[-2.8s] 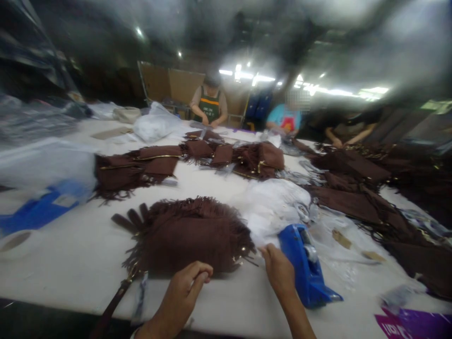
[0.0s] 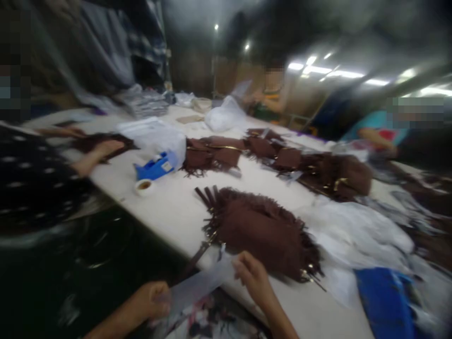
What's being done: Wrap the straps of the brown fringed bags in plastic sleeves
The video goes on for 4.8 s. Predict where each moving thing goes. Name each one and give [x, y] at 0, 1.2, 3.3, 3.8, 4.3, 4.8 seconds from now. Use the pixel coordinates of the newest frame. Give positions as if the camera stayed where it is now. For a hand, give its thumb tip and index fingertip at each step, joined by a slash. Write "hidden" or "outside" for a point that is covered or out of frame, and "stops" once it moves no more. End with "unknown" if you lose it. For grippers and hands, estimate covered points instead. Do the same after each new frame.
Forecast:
clear plastic sleeve: [200, 285] [150, 308] [155, 322] [141, 310] [179, 287] [178, 295]
right hand: [234, 263]/[237, 274] [184, 275]/[183, 284] [178, 272]/[180, 280] [204, 252]/[202, 258] [208, 256]/[202, 264] [199, 267]/[196, 270]

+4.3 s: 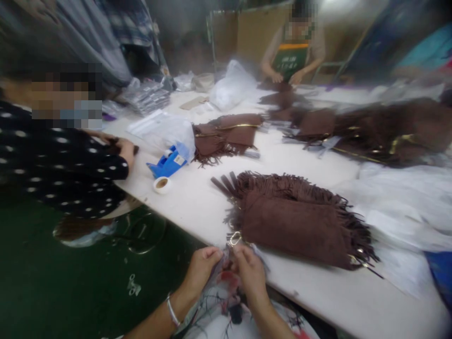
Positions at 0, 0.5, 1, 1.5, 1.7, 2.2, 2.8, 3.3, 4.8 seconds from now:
clear plastic sleeve: [212, 278] [213, 285] [213, 287] [212, 265] [214, 261] [219, 258] [230, 260] [230, 252] [225, 275]
left hand: [224, 251]/[227, 259] [220, 252]/[226, 263] [226, 261]/[225, 272] [218, 260]/[215, 264] [217, 259]/[216, 263] [222, 251]/[225, 254] [241, 241]/[241, 240] [237, 238]/[238, 241] [236, 249]/[232, 248]
right hand: [236, 247]/[232, 254] [229, 258]/[226, 260] [242, 261]/[239, 266] [244, 243]/[237, 234] [239, 237]/[240, 239] [238, 239]/[241, 242] [245, 236]/[241, 235] [246, 234]/[244, 238] [240, 252]/[237, 255]

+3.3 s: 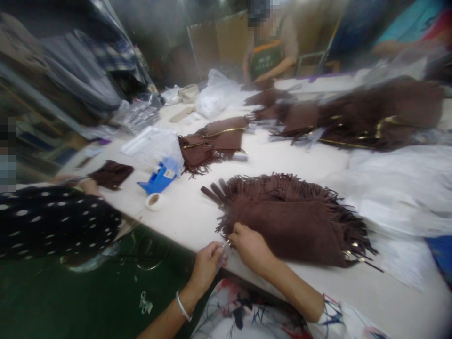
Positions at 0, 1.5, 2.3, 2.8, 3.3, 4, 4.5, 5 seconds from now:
brown fringed bag: [291, 229] [287, 231] [286, 232] [287, 232] [285, 231] [283, 232] [281, 231] [287, 231]
clear plastic sleeve: [220, 264] [216, 288] [227, 284] [224, 286] [221, 289] [197, 293] [205, 285] [207, 295]
left hand: [225, 248]/[228, 251] [226, 260]/[222, 259] [226, 265]/[230, 269] [224, 267]/[230, 270] [228, 267]/[228, 267] [220, 266]/[227, 260] [219, 265]/[225, 261] [221, 263]/[225, 261]
right hand: [235, 242]/[234, 246] [230, 262]/[228, 265] [232, 263]/[228, 267] [230, 263]/[229, 270] [231, 263]/[229, 271] [241, 249]/[234, 251] [234, 240]/[234, 241] [236, 233]/[236, 236]

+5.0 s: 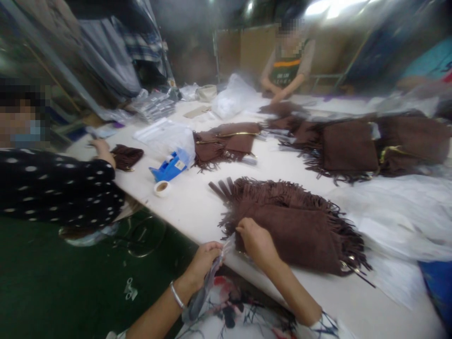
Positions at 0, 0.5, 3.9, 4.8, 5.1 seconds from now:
brown fringed bag: [290, 234] [290, 235] [284, 237] [279, 234] [280, 235]
clear plastic sleeve: [207, 281] [205, 280] [214, 289] [212, 289] [211, 291]
left hand: [222, 254]/[226, 253] [223, 252]/[224, 254] [225, 259]/[224, 260] [223, 262]/[225, 259] [224, 263]/[225, 261]
right hand: [241, 229]/[240, 231] [243, 241]/[239, 240] unknown

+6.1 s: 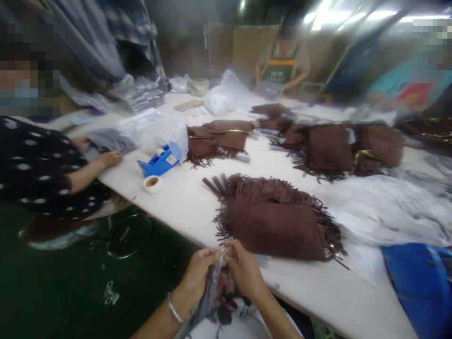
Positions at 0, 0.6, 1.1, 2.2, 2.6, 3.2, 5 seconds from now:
brown fringed bag: [277, 227] [279, 229] [278, 230] [280, 228] [279, 230] [282, 234] hidden
clear plastic sleeve: [209, 290] [208, 293] [214, 276] [215, 290] [212, 297] [203, 291] hidden
left hand: [222, 252]/[222, 255] [224, 255]/[223, 257] [223, 254]/[224, 256] [222, 258]/[224, 265] [224, 260]/[225, 264] [225, 251]/[228, 258] [255, 240]/[256, 245]
right hand: [230, 259]/[224, 247] [226, 265]/[219, 247] [232, 258]/[226, 250] [228, 262]/[232, 263] [228, 263]/[232, 261] [242, 258]/[239, 237] unknown

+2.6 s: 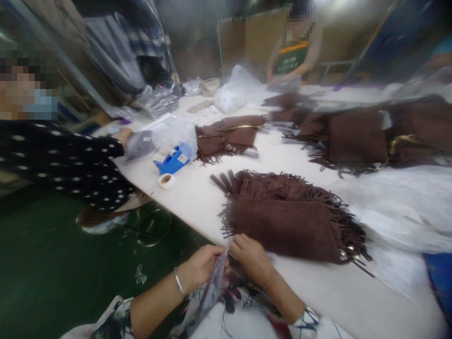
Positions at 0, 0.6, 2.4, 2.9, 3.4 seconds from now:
clear plastic sleeve: [213, 284] [205, 277] hidden hidden hidden
brown fringed bag: hidden hidden [296, 206] [287, 207] [287, 211]
left hand: [226, 252]/[227, 256] [227, 243]/[229, 250] [254, 234]/[257, 239] [244, 210]/[246, 200] [243, 232]/[243, 237]
right hand: [231, 255]/[234, 254] [241, 250]/[240, 231] unknown

